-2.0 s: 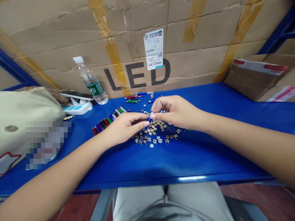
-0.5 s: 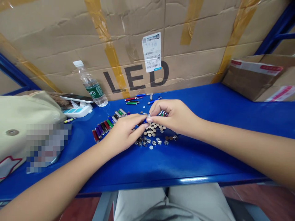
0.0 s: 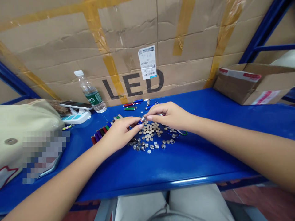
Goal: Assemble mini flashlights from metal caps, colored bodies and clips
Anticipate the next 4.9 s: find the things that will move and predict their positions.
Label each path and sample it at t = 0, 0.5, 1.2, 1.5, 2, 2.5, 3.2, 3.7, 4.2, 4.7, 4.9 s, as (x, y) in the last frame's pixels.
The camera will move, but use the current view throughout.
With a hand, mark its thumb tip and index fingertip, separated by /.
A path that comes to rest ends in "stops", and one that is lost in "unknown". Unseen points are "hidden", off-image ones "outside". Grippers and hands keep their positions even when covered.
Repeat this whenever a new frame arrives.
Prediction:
blue flashlight body: (141, 122) (141, 123) (142, 125) (142, 125) (145, 130) (142, 124) (142, 122) (142, 121) (145, 123) stops
silver metal end cap: hidden hidden hidden (148, 121) (149, 128) (148, 124) (147, 121) (147, 118) (149, 118) (148, 119) (148, 120)
left hand: (143, 125)/(145, 122) (143, 126)/(144, 123) (145, 128)/(147, 125) (144, 128)/(149, 125) (145, 135)/(148, 137) (142, 127)/(146, 123) (145, 126)/(148, 121) (144, 125)/(145, 119) (146, 126)/(147, 122) (148, 127)/(150, 122) (147, 128)/(151, 123)
right hand: (148, 118)/(144, 120) (169, 129)/(166, 129) (152, 123)/(152, 121) (150, 124)/(147, 122) (155, 131)/(142, 127) (147, 123)/(145, 118) (147, 118)/(153, 120) (148, 115)/(156, 123) (148, 113)/(156, 123) (148, 114)/(157, 123) (147, 116)/(157, 125)

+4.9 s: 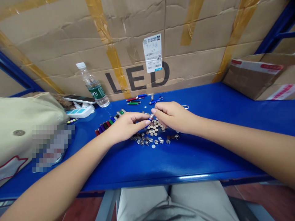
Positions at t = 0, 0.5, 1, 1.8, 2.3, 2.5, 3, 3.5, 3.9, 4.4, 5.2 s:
blue flashlight body: (150, 120) (150, 123) (150, 122) (149, 120) (148, 120) (146, 119) (133, 102) (139, 95) (141, 95) (140, 97) hidden
left hand: (152, 123)/(156, 118) (153, 123)/(155, 121) (152, 124)/(155, 120) (149, 123)/(153, 118) (148, 124)/(151, 119) (147, 122)/(149, 119) (134, 103)/(134, 102) (139, 96)/(139, 95) (142, 97)/(141, 96) (137, 95)/(135, 96) (126, 101)/(127, 101)
right hand: (152, 110)/(162, 119) (152, 110)/(162, 120) (152, 113)/(162, 120) (152, 113)/(159, 118) (152, 115)/(158, 120) (151, 115)/(159, 121) (167, 95)/(170, 100) (170, 98)/(171, 100) (169, 101)/(171, 102) (169, 101)/(171, 101) (169, 127)/(166, 126)

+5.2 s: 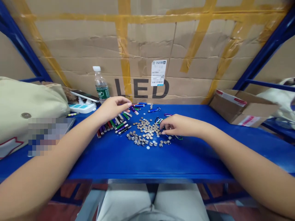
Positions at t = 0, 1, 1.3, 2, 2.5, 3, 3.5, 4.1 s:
purple flashlight body: hidden (148, 119) (149, 124) (139, 123) (141, 122) (140, 121) (143, 123) (145, 125)
left hand: (133, 106)/(132, 105) (145, 122)/(148, 117) (149, 130)/(151, 126) (143, 124)/(146, 121) (140, 123)/(144, 121) (139, 124)/(142, 121) (142, 127)/(145, 124) (143, 129)/(147, 125)
right hand: (164, 133)/(161, 132) (156, 120)/(155, 117) (156, 123)/(153, 120) (157, 127)/(156, 127) (157, 128)/(156, 129) (160, 136)/(159, 136) (154, 125)/(152, 126) (153, 128)/(152, 127)

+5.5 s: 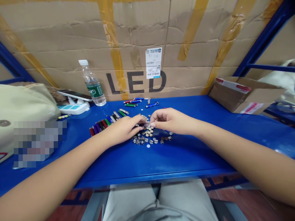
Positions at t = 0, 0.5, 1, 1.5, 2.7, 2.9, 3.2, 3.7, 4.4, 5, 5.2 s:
purple flashlight body: (143, 125) (142, 123) (142, 122) (143, 123) (145, 123) (145, 123) (145, 124) (145, 124) (144, 118) (145, 118) (147, 118)
left hand: (142, 128)/(145, 124) (141, 126)/(144, 122) (141, 126)/(143, 122) (143, 127)/(146, 123) (143, 126)/(147, 122) (143, 127)/(147, 122) (144, 127)/(148, 122) (143, 125)/(147, 123) (143, 122)/(147, 117) (146, 121)/(148, 117) (143, 122)/(148, 117)
right hand: (151, 125)/(152, 125) (157, 116)/(156, 115) (159, 128)/(158, 128) (148, 124)/(147, 123) (156, 122)/(154, 123) (156, 121)/(154, 124) (158, 123)/(160, 124) (157, 123)/(158, 125) (153, 116)/(160, 124) (153, 115)/(161, 123) (153, 111)/(159, 125)

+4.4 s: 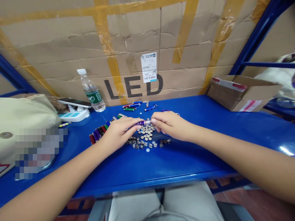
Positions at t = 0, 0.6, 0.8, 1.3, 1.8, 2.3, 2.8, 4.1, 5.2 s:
purple flashlight body: (142, 123) (143, 123) (145, 123) (148, 124) (144, 123) (139, 117) (136, 119) (139, 123) (139, 126)
silver metal end cap: (150, 122) (151, 121) (151, 121) (153, 122) (151, 121) (147, 114) (142, 114) (144, 120) (145, 122)
purple carabiner clip: hidden hidden hidden hidden hidden hidden hidden (146, 124) (148, 117)
left hand: (141, 127)/(145, 121) (144, 126)/(146, 121) (141, 126)/(146, 121) (144, 127)/(149, 121) (144, 127)/(147, 121) (141, 121)/(142, 116) (140, 121)/(137, 118) (146, 124)/(145, 129) (147, 126)/(146, 131)
right hand: (150, 120)/(157, 128) (150, 119)/(159, 127) (150, 115)/(157, 129) (150, 114)/(161, 129) (151, 118)/(160, 127) (154, 114)/(161, 123) (169, 124)/(169, 125) (150, 123)/(150, 125) (151, 121)/(153, 119)

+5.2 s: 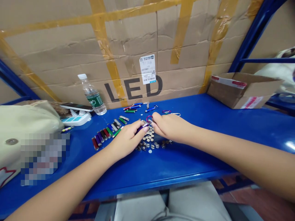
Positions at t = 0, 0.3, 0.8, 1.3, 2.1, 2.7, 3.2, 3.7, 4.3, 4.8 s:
purple flashlight body: (141, 128) (141, 123) (138, 104) (133, 107) stops
purple carabiner clip: (149, 118) (150, 120) (144, 106) hidden hidden hidden hidden hidden hidden hidden
left hand: (148, 127)/(147, 133) (146, 125)/(145, 131) (140, 105)/(139, 107) (125, 117)/(127, 117) (140, 127)/(140, 125) (143, 131)/(145, 129) (142, 128)/(144, 125) (142, 129)/(143, 127) (144, 131)/(146, 129) (142, 130)/(143, 127)
right hand: (152, 123)/(154, 120) (153, 125)/(155, 124) (166, 112)/(168, 115) (165, 117)/(168, 120) (158, 123)/(156, 122) (149, 127)/(146, 124) (152, 125)/(150, 123) (157, 131)/(156, 131) (150, 126)/(149, 125) (159, 125)/(156, 125)

